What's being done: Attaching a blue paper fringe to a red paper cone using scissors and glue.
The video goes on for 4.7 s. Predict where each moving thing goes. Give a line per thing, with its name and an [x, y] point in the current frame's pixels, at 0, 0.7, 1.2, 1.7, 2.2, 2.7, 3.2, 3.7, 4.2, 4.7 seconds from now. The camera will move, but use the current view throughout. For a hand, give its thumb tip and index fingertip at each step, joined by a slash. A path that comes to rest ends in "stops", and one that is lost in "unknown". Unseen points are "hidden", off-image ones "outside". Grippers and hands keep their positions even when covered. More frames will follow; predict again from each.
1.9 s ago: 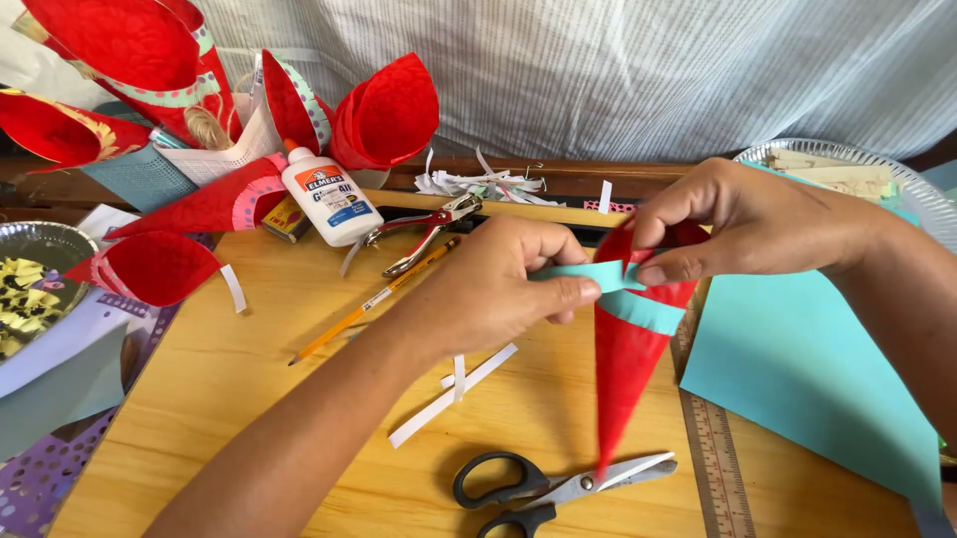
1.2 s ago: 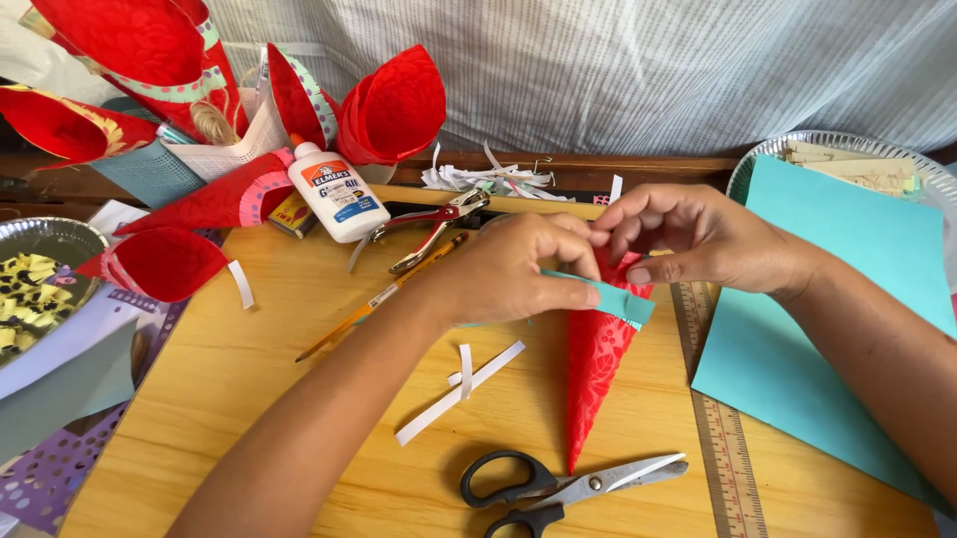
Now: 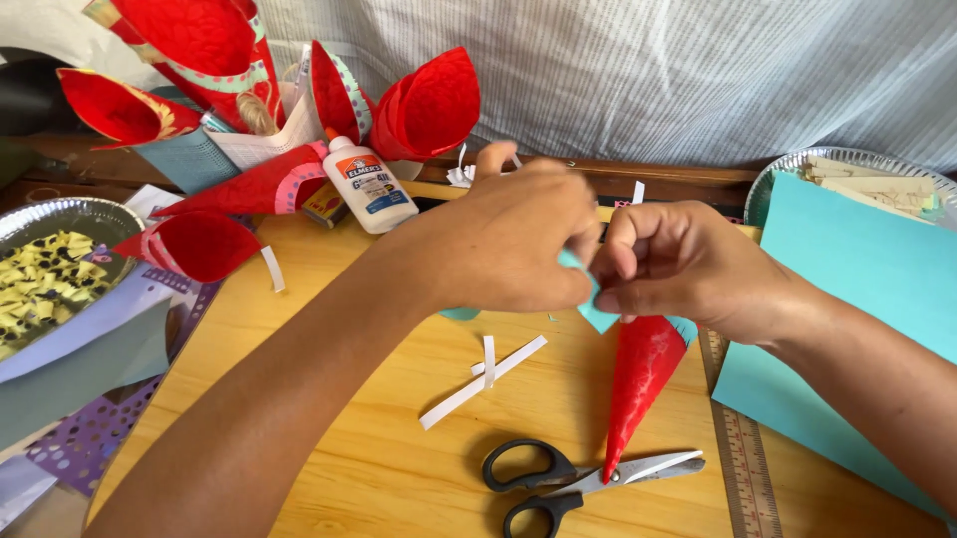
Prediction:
red paper cone with blue fringe: [646, 366] [646, 366] [609, 305] [572, 307] stops
black-handled scissors: [595, 478] [595, 478] [595, 478] [607, 483] [604, 453] [516, 271] [554, 349] [568, 351] [572, 348] [580, 366]
long blue paper strip: [589, 299] [687, 269] [755, 249] [649, 289] [674, 301] [705, 277] [683, 247] [629, 281] [649, 292] [649, 314]
left hand: [572, 273]/[563, 277] [643, 395]/[593, 337] [562, 346]/[590, 272] [546, 512]/[535, 480] [538, 498]/[520, 470] [533, 356]/[487, 338] [507, 413]/[497, 363] [517, 418]/[496, 391] [512, 421]/[497, 404] [520, 435]/[496, 419]

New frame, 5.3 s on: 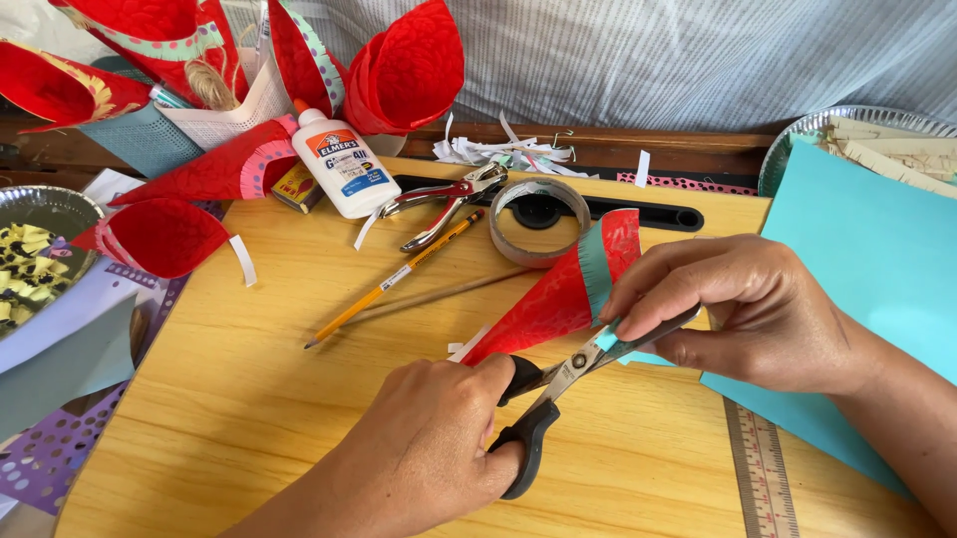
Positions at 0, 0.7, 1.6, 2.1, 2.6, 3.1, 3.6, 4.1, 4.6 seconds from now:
black-handled scissors: [576, 363] [576, 365] [537, 319] [557, 259] [669, 209] [668, 191] [639, 304] [658, 333] [663, 337]
long blue paper strip: [643, 357] [639, 361] [860, 329] [790, 196] stops
small blue paper piece: hidden hidden [827, 102] [729, 220] [675, 306] [686, 286] [718, 261] [714, 279] [720, 284]
left hand: [513, 437]/[485, 417] [512, 437]/[483, 422] [488, 402]/[481, 373] [593, 357]/[570, 326] [665, 303]/[661, 271] [677, 287]/[659, 258] [644, 402]/[608, 380] [641, 423]/[626, 376] [640, 424]/[631, 378]
right hand: [641, 341]/[622, 341] [640, 347]/[613, 335] [828, 128]/[835, 94] [744, 224]/[744, 174] [686, 308]/[683, 216] [687, 305]/[696, 302] [719, 282]/[721, 285] [731, 300]/[729, 302] [733, 306]/[728, 310]

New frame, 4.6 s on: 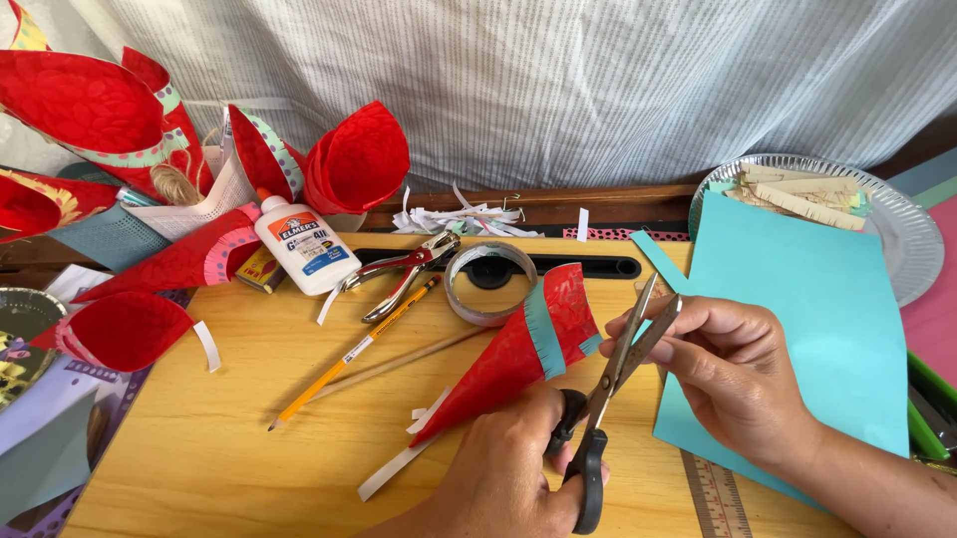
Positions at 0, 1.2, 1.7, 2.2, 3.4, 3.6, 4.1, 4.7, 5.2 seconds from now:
black-handled scissors: [606, 383] [569, 312] [623, 382] [624, 379] [623, 374] [602, 358] [532, 359] [546, 382] [545, 379]
small blue paper piece: [641, 330] [592, 365] [683, 306] [672, 315] [667, 311] [643, 292] [567, 284] [589, 316] [588, 311]
left hand: [592, 471]/[582, 425] [587, 378]/[568, 360] [613, 462]/[603, 416] [610, 461]/[595, 420] [603, 452]/[586, 429] [597, 441]/[583, 419] [536, 449]/[523, 432] [539, 459]/[533, 447] [536, 457]/[528, 436]
right hand: [655, 349]/[651, 353] [605, 379]/[604, 374] [694, 318]/[685, 313] [688, 329]/[682, 325] [678, 328]/[682, 323] [646, 312]/[645, 304] [569, 301]/[568, 292] [587, 334]/[592, 325] [586, 331]/[586, 323]

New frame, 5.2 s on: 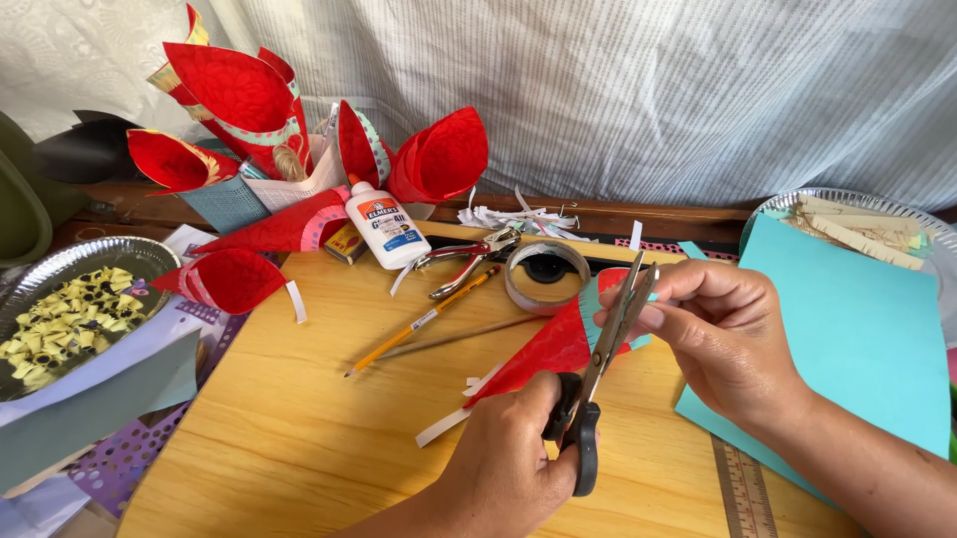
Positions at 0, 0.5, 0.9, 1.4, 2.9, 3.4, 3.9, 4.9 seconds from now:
small blue paper piece: [648, 297] [645, 298] [644, 299] [636, 292] [631, 295] [636, 295] [627, 294] [626, 293]
left hand: [582, 427]/[576, 409] [577, 431]/[564, 418] [572, 439]/[568, 415] [566, 448]/[559, 421] [576, 440]/[566, 425] [572, 443]/[569, 426] [571, 440]/[568, 424] [580, 432]/[566, 427]

